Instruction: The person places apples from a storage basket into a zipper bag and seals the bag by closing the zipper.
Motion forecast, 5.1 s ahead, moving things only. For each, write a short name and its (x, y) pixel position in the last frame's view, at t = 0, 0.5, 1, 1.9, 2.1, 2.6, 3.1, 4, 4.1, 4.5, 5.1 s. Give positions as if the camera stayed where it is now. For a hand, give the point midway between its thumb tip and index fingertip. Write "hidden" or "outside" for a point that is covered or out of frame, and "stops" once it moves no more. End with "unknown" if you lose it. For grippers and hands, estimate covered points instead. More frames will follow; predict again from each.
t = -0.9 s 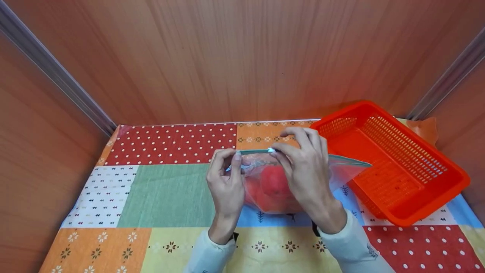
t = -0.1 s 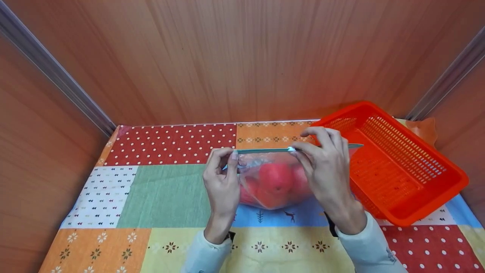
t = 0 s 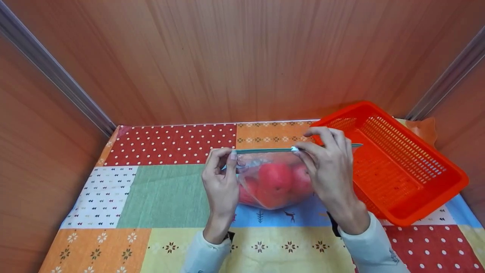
clear zipper bag of apples: (278, 179) (278, 179) (278, 179) (277, 183) (278, 186) (284, 204) (280, 217) (282, 232) stops
left hand: (233, 153) (228, 154) (224, 154) (219, 158) (221, 163) (223, 184) (232, 201) (242, 231) (239, 218) (231, 193) (234, 196)
right hand: (289, 149) (308, 149) (321, 149) (345, 153) (348, 159) (342, 187) (333, 214) (334, 252) (331, 243) (309, 190) (304, 189)

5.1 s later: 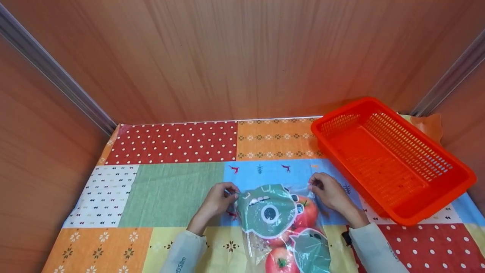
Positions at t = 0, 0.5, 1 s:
clear zipper bag of apples: (284, 231) (282, 218) (280, 209)
left hand: (236, 195) (233, 173) (233, 157)
right hand: (306, 187) (309, 171) (307, 158)

